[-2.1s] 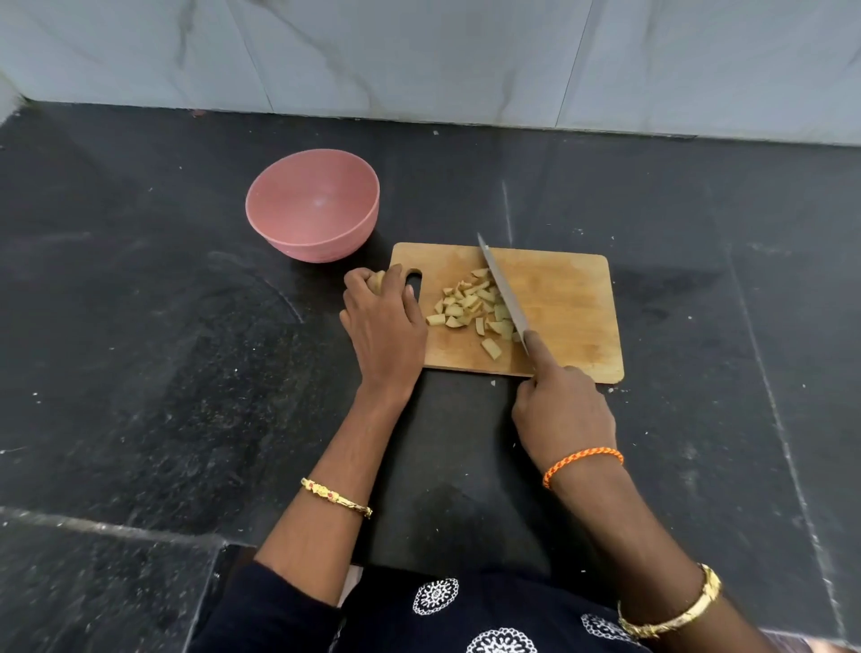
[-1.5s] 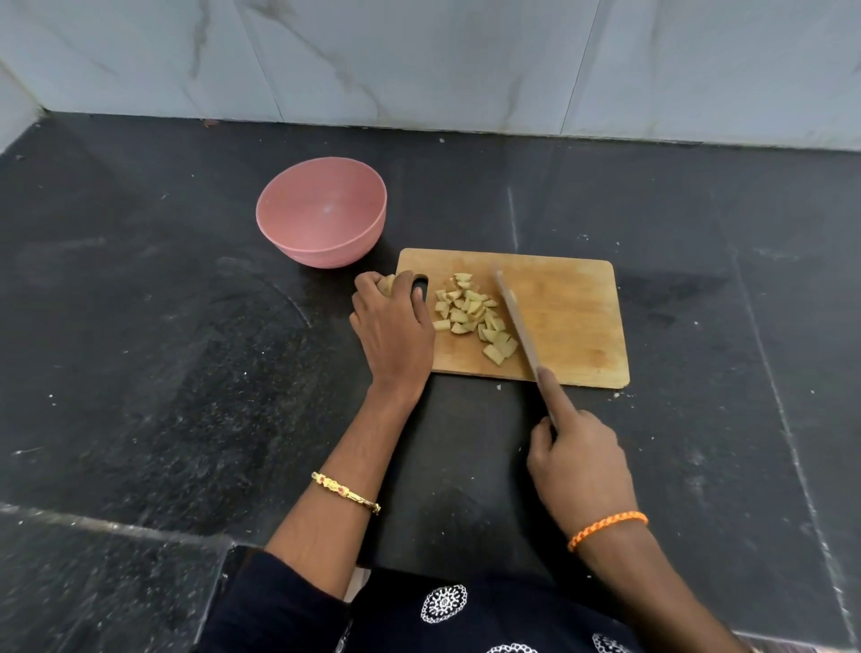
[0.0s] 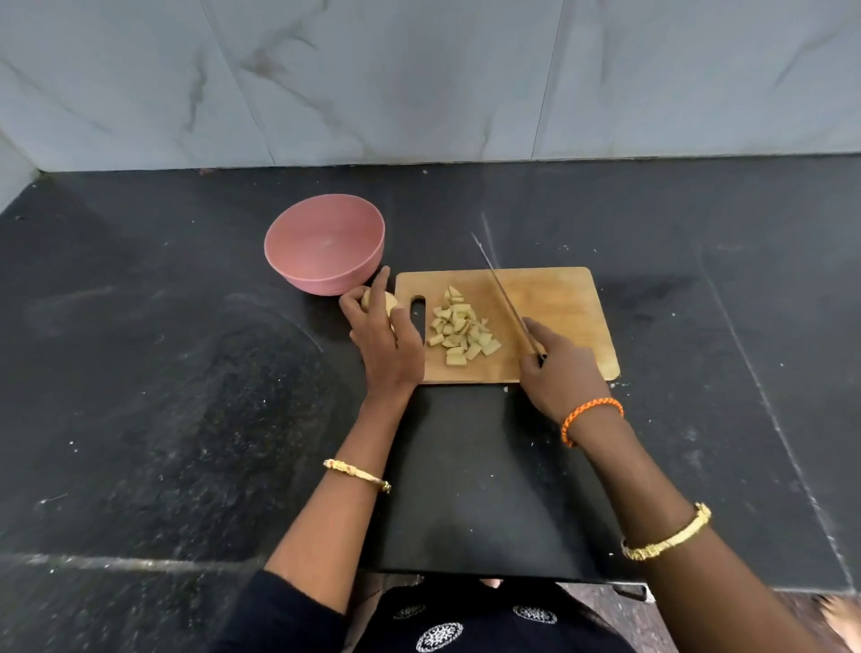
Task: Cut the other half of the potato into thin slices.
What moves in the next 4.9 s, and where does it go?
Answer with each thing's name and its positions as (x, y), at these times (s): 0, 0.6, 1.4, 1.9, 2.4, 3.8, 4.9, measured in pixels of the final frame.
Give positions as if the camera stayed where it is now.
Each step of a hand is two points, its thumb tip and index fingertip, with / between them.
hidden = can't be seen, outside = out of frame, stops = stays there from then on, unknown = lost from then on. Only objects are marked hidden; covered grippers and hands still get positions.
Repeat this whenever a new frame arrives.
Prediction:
kitchen knife with black handle: (518, 318) (524, 307) (608, 318) (584, 331) (581, 307) (574, 300) (583, 306)
potato half: (383, 303) (464, 268) (536, 325) (543, 319) stops
left hand: (398, 299)/(387, 270) (475, 282)/(466, 228) (555, 340)/(537, 293) (560, 343)/(542, 294) (559, 336)/(545, 288) (561, 337)/(539, 292) (562, 339)/(537, 295)
right hand: (531, 351)/(520, 310) (533, 349)/(528, 306) (611, 345)/(599, 365) (597, 334)/(587, 370) (591, 318)/(591, 344) (585, 312)/(583, 325) (598, 315)/(593, 335)

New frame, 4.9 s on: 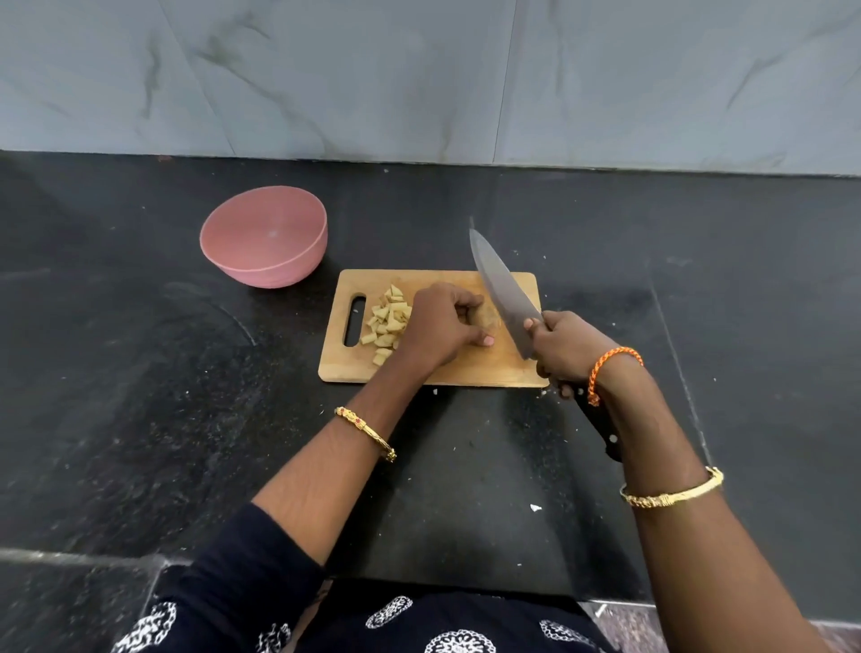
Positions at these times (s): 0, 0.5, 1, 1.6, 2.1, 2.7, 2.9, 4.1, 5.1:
kitchen knife with black handle: (515, 310) (507, 314) (530, 321) (508, 306) (516, 356) (510, 307) (506, 304) (529, 340) (506, 349)
right hand: (527, 319)/(525, 340) (514, 339)/(519, 346) (542, 336)/(541, 364) (513, 322)/(517, 331) (527, 386)/(530, 403) (519, 318)/(520, 341) (518, 318)/(519, 337) (538, 357)/(540, 380) (511, 372)/(515, 385)

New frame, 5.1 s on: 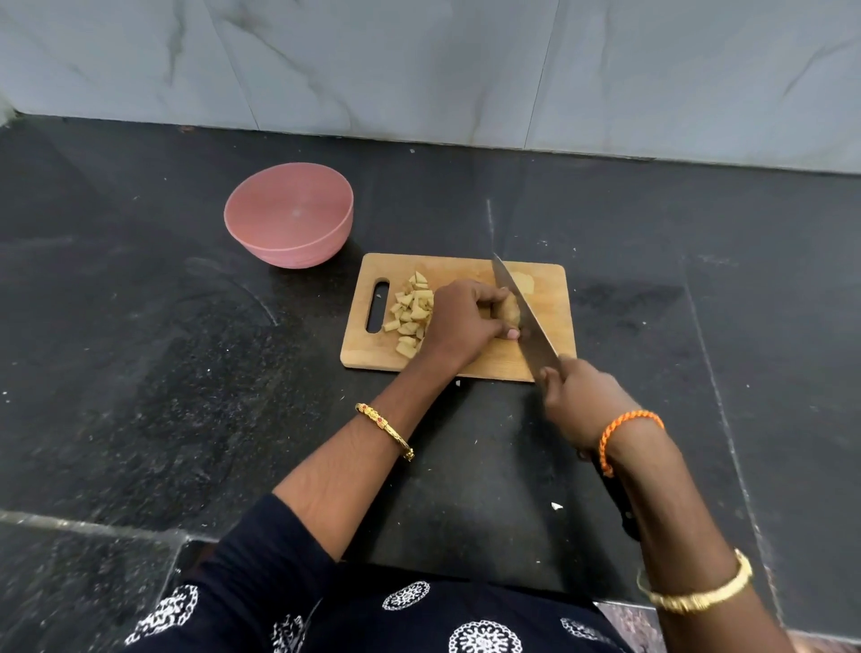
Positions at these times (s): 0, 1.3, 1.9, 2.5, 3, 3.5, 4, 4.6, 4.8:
kitchen knife with black handle: (534, 343) (532, 310) (533, 333) (540, 348) (537, 330) (530, 342) (538, 341) (524, 315) (521, 333)
right hand: (540, 367)/(541, 380) (542, 345)/(547, 350) (541, 347)/(542, 364) (552, 367)/(548, 379) (544, 346)/(542, 369) (537, 356)/(537, 374) (545, 353)/(542, 379) (530, 334)/(531, 346) (530, 368)/(535, 372)

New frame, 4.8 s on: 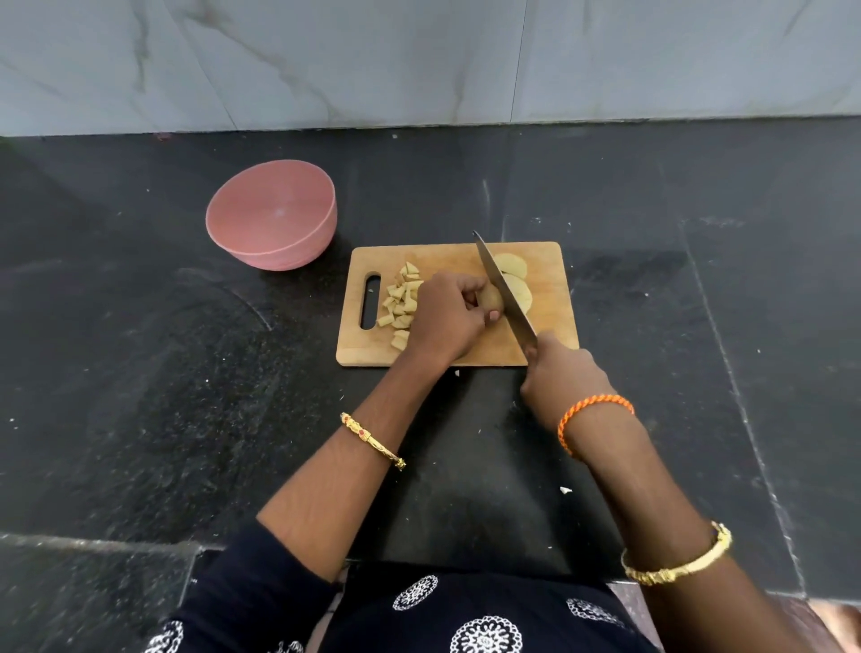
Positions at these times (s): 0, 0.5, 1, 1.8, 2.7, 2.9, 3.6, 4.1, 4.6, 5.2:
kitchen knife with black handle: (517, 318) (538, 309) (515, 295) (524, 308) (529, 348) (547, 345) (504, 294) (523, 346) (502, 302) (496, 288)
small potato slice: hidden hidden hidden hidden (478, 264) (478, 264) (472, 234) (485, 263) (471, 225) (462, 217)
left hand: (497, 309)/(482, 273) (501, 314)/(483, 282) (497, 310)/(482, 274) (497, 314)/(479, 278) (495, 313)/(478, 278) (494, 313)/(477, 278) (495, 313)/(477, 278) (491, 312)/(477, 281) (494, 314)/(476, 290) (492, 315)/(480, 289)
right hand: (529, 352)/(534, 356) (549, 322)/(549, 346) (524, 311)/(527, 321) (534, 318)/(531, 337) (538, 373)/(542, 394) (561, 368)/(563, 396) (518, 331)/(519, 335) (540, 379)/(547, 399) (516, 323)/(515, 342) (508, 317)/(514, 324)

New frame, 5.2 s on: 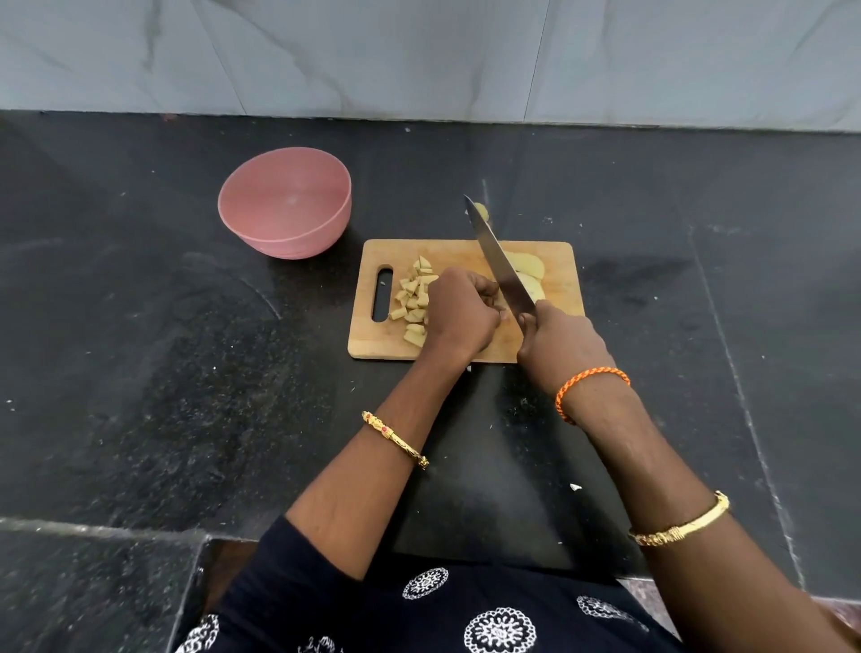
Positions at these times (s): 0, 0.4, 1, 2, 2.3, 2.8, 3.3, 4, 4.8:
kitchen knife with black handle: (511, 285) (523, 324) (531, 319) (571, 327) (569, 334) (531, 327) (530, 320) (520, 307) (555, 353)
small potato slice: (480, 213) (487, 244) (504, 243) (557, 242) (551, 249) (517, 245) (516, 242) (501, 237) (516, 259)
left hand: (506, 312)/(494, 286) (503, 307)/(494, 284) (505, 310)/(493, 286) (494, 301)/(500, 290) (511, 287)/(501, 288) (498, 307)/(492, 302) (499, 299)/(494, 298) (496, 303)/(496, 301) (484, 298)/(478, 275)
right hand: (522, 315)/(527, 322) (532, 357)/(538, 369) (539, 340)/(543, 361) (580, 343)/(577, 377) (576, 348)/(573, 381) (539, 339)/(537, 370) (536, 335)/(537, 355) (525, 325)/(524, 335) (565, 376)/(568, 404)

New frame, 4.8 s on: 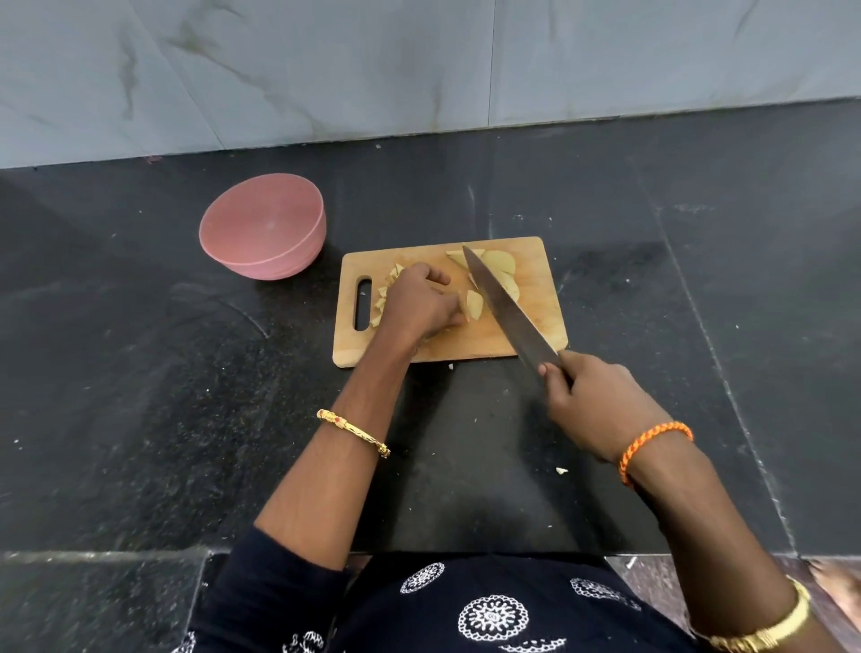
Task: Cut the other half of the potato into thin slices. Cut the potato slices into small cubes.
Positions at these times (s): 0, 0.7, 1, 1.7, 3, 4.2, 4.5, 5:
kitchen knife with black handle: (527, 342) (530, 322) (538, 313) (589, 300) (558, 302) (564, 309) (562, 308) (551, 329)
small potato slice: (479, 256) (451, 239) (441, 233) hidden hidden hidden hidden hidden
left hand: (458, 297)/(451, 276) (470, 224)/(453, 265) (436, 207)/(439, 250) (518, 277)/(525, 275) (494, 292)/(508, 275) (501, 284)/(498, 268) (502, 297)/(504, 291) (504, 289)/(505, 279)
right hand: (539, 363)/(545, 390) (545, 332)/(564, 347) (578, 349)/(596, 363) (599, 335)/(603, 349) (567, 330)/(566, 342) (570, 328)/(577, 354) (569, 329)/(577, 353) (562, 355)/(568, 379)

